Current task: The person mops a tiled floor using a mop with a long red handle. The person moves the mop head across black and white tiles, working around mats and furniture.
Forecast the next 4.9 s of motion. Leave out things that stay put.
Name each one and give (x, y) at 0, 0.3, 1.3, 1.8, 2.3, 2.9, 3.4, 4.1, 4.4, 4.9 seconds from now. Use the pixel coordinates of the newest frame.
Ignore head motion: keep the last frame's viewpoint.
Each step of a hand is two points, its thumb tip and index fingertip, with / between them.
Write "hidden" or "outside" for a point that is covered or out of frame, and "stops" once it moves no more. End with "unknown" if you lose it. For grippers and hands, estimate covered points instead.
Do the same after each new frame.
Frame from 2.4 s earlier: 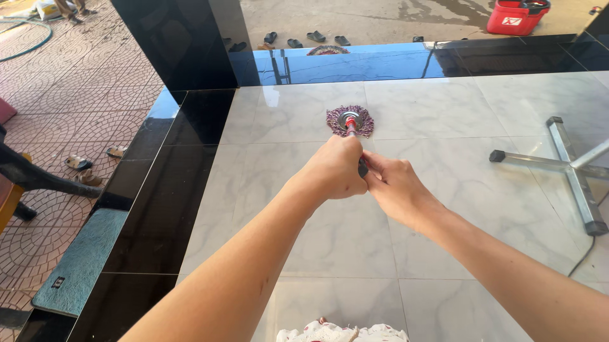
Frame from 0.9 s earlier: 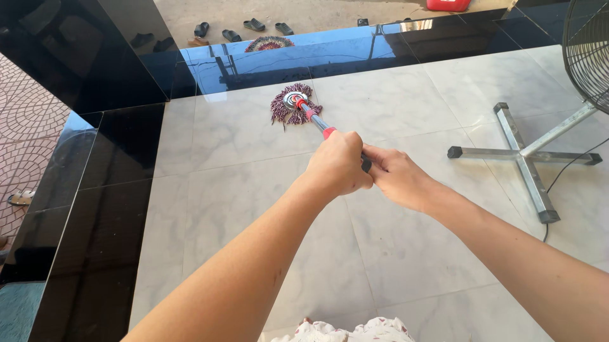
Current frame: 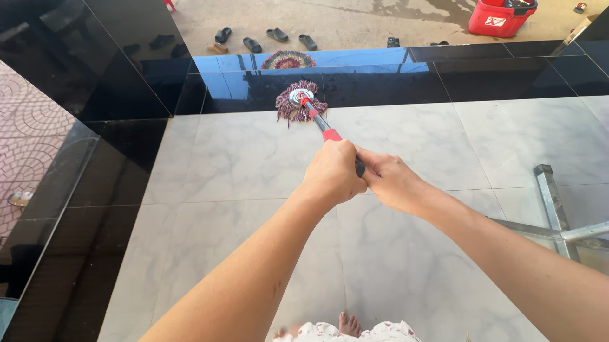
spin mop with red and steel handle: (316, 116) (308, 81) (274, 40) (277, 48) (280, 84) (283, 135) (214, 222) outside outside outside
left hand: (353, 182)/(350, 175) (343, 153)/(341, 145) (290, 110)/(290, 104) (291, 116)/(292, 111) (294, 160)/(296, 150) (297, 221)/(301, 211) (228, 319)/(227, 302) outside outside outside
right hand: (360, 169)/(341, 151) (350, 138)/(334, 121) (303, 99)/(292, 74) (304, 103)/(296, 83) (310, 150)/(297, 126) (313, 211)/(299, 173) (238, 311)/(233, 260) outside outside outside

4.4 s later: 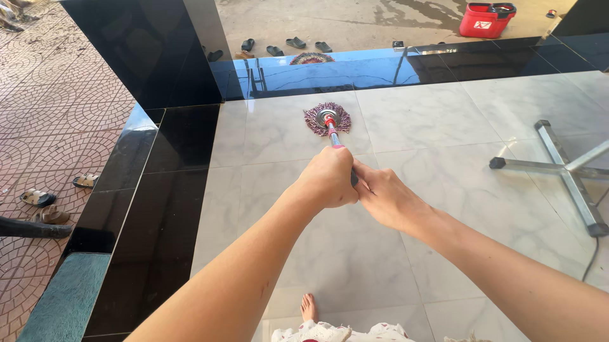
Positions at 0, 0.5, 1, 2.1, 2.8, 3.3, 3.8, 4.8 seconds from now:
spin mop with red and steel handle: (332, 132) (349, 221) (360, 185) (366, 54) (366, 21) (352, 4) outside (378, 7)
left hand: (343, 193)/(335, 184) (410, 311)/(397, 296) (426, 258)/(413, 253) (409, 95)/(402, 92) (401, 55)/(396, 52) (386, 33)/(383, 31) (369, 27)/(366, 25) (402, 45)/(400, 44)
right hand: (361, 181)/(345, 165) (416, 289)/(397, 266) (443, 243)/(420, 229) (416, 82)/(399, 79) (405, 45)/(394, 45) (392, 29)/(380, 28) (373, 21)/(363, 18) (408, 36)/(403, 41)

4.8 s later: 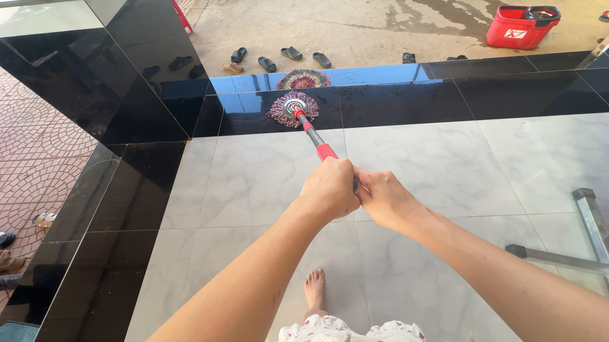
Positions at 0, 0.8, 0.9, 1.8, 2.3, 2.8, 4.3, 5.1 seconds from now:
spin mop with red and steel handle: (310, 129) (262, 223) (244, 243) outside outside hidden hidden outside
left hand: (344, 201)/(341, 195) (304, 317)/(298, 296) (278, 336)/(276, 312) outside outside outside unknown
right hand: (356, 185)/(350, 185) (328, 304)/(321, 292) (299, 329)/(296, 317) outside outside unknown

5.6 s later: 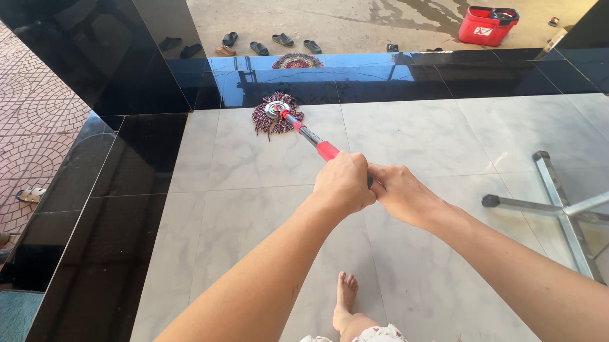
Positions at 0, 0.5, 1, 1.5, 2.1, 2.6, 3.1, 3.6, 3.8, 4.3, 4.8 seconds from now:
spin mop with red and steel handle: (302, 128) (310, 72) (308, 52) (291, 39) (281, 40) (292, 37) (327, 41) (353, 59) (365, 71) (391, 134) (441, 183)
left hand: (357, 199)/(353, 193) (362, 128)/(360, 125) (355, 100)/(353, 97) (333, 89)/(333, 87) (321, 94)/(319, 91) (328, 94)/(327, 91) (366, 101)/(365, 93) (398, 122)/(393, 118) (416, 133)/(409, 130) (446, 211)/(446, 197) (498, 259)/(482, 248)
right hand: (373, 182)/(360, 184) (378, 117)/(361, 119) (367, 90)/(356, 90) (347, 84)/(339, 85) (332, 88)/(327, 89) (340, 85)/(332, 86) (371, 90)/(360, 88) (410, 110)/(391, 107) (423, 122)/(407, 119) (449, 195)/(438, 192) (510, 238)/(486, 232)

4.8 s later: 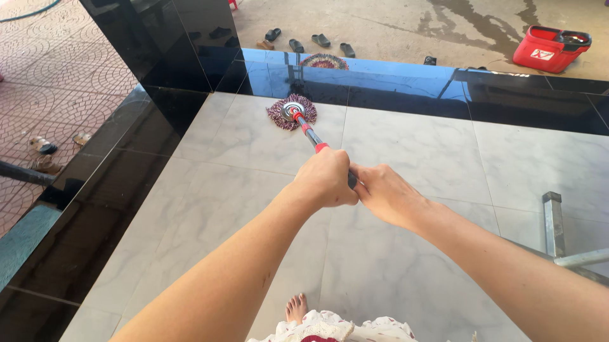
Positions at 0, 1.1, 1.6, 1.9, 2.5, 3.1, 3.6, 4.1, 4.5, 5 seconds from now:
spin mop with red and steel handle: (307, 129) (351, 121) (311, 88) (288, 62) (285, 35) (281, 23) (248, 37) (214, 64) (184, 87) (121, 136)
left hand: (344, 197)/(336, 189) (416, 187)/(406, 175) (367, 136)/(358, 129) (336, 110)/(329, 103) (323, 76)/(318, 71) (309, 64)/(306, 60) (264, 81)/(264, 76) (221, 117)/(223, 111) (197, 144)/(198, 135) (129, 202)/(132, 195)
right hand: (358, 184)/(346, 179) (419, 169)/(409, 173) (370, 124)/(362, 126) (337, 96)/(332, 98) (328, 64)/(315, 60) (312, 50)/(300, 46) (272, 70)/(264, 63) (230, 109)/(228, 98) (203, 132)/(205, 117) (132, 195)/(137, 171)

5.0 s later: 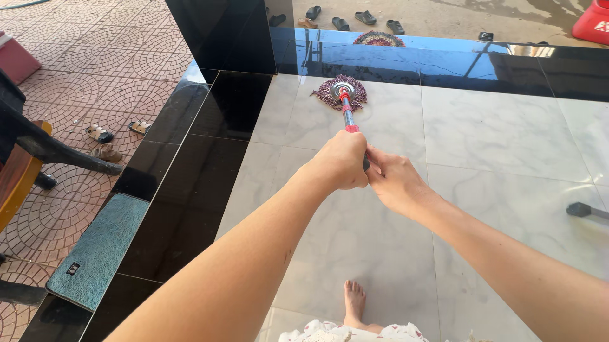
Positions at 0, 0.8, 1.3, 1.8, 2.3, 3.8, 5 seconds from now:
spin mop with red and steel handle: (347, 109) (296, 223) outside outside (366, 231) (384, 31) outside
left hand: (351, 173)/(349, 167) (299, 308)/(296, 292) outside outside outside/(458, 334) (432, 79)/(427, 71) (352, 34)/(349, 27)
right hand: (368, 166)/(355, 143) (315, 305)/(306, 262) outside outside (471, 330)/(445, 313) (433, 66)/(421, 65) (359, 23)/(346, 18)

